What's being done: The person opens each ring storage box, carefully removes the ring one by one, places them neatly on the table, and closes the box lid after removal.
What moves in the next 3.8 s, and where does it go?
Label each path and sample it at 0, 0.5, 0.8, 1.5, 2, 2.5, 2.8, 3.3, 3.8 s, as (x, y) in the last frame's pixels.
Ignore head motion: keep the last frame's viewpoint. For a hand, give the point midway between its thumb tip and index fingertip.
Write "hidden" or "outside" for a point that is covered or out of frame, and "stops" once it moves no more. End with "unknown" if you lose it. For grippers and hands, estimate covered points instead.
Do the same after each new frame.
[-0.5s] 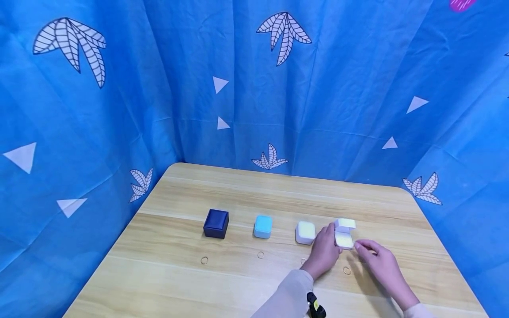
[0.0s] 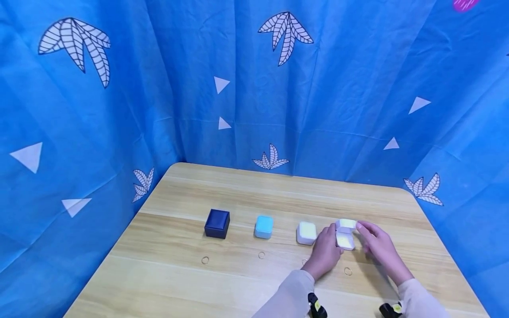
right hand: (357, 223) (352, 223) (351, 224) (350, 227) (350, 229) (348, 233) (347, 236) (348, 238) (352, 233)

